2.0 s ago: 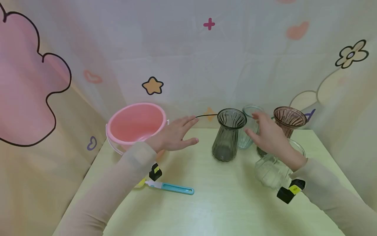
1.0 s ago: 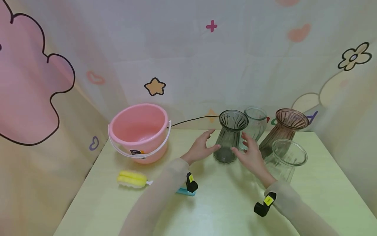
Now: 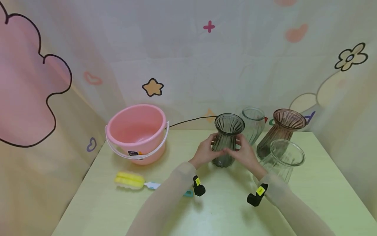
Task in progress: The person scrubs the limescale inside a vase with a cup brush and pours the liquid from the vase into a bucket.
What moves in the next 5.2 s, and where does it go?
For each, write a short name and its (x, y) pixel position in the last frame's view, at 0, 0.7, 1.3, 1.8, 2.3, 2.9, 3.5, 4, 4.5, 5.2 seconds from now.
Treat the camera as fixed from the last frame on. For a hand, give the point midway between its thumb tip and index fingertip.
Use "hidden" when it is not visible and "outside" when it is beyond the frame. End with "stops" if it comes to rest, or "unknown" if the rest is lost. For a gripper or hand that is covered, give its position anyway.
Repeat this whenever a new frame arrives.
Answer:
smoky gray ribbed glass vase: (226, 140) (218, 158) (214, 167) stops
cup brush with yellow sponge and blue handle: (154, 186) (154, 186) (154, 186) (154, 186) (154, 186) (153, 186) (152, 177) (161, 164) (166, 127) (202, 118)
left hand: (221, 140) (214, 157) (210, 168) (206, 167) (190, 185) (188, 189) (189, 174) (176, 138) (158, 90) (188, 73)
right hand: (228, 139) (219, 154) (216, 164) (216, 164) (214, 166) stops

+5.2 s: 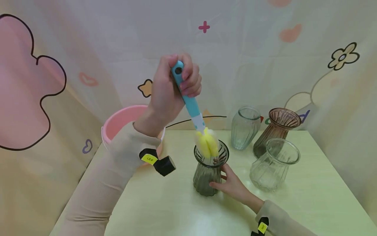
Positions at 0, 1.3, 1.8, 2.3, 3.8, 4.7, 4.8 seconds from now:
cup brush with yellow sponge and blue handle: (197, 118) (205, 137) (208, 158) (207, 163) (208, 165) (204, 144) (204, 144)
left hand: (183, 74) (201, 107) (210, 129) (209, 136) (211, 137) (203, 113) (203, 112)

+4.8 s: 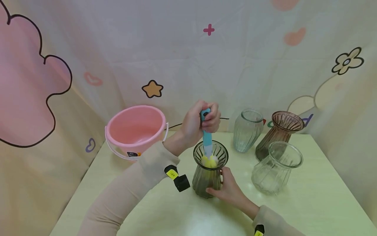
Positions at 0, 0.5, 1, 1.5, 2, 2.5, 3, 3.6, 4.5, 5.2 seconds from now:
cup brush with yellow sponge and blue handle: (208, 146) (208, 147) (210, 158) (211, 166) (209, 144) (209, 158) (211, 164) (209, 146) (212, 162) (208, 145)
left hand: (207, 114) (207, 116) (209, 129) (212, 137) (209, 111) (208, 128) (212, 134) (207, 114) (214, 132) (206, 115)

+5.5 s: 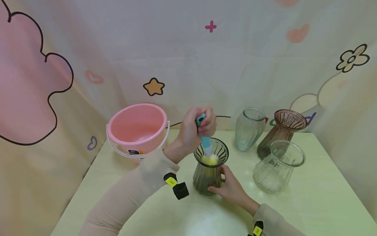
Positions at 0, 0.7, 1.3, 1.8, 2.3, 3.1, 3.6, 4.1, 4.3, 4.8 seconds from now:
cup brush with yellow sponge and blue handle: (207, 147) (210, 165) (210, 159) (208, 146) (211, 162) (210, 151) (208, 145) (210, 161) (212, 161) (209, 146)
left hand: (204, 120) (211, 137) (209, 129) (205, 114) (212, 132) (209, 121) (206, 114) (212, 132) (214, 133) (210, 116)

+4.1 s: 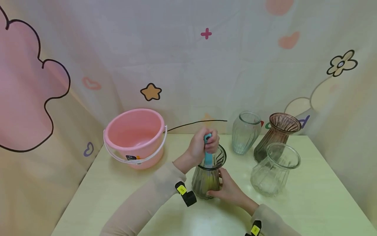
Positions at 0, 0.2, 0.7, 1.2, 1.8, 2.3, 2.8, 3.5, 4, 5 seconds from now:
cup brush with yellow sponge and blue handle: (208, 165) (209, 165) (207, 150) (205, 148) (208, 163) (209, 166) (205, 145) (204, 150) (210, 166) (207, 151)
left hand: (209, 136) (211, 137) (207, 121) (204, 119) (207, 135) (210, 137) (201, 114) (200, 125) (212, 137) (207, 123)

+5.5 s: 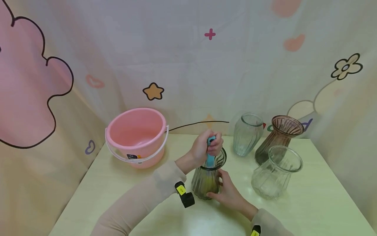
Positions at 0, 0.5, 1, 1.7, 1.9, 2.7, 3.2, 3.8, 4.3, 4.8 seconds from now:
cup brush with yellow sponge and blue handle: (210, 167) (209, 165) (208, 152) (210, 168) (210, 168) (207, 148) (210, 165) (210, 165) (208, 145) (205, 125)
left hand: (212, 138) (211, 136) (211, 122) (214, 139) (213, 139) (207, 118) (211, 135) (214, 136) (209, 112) (202, 83)

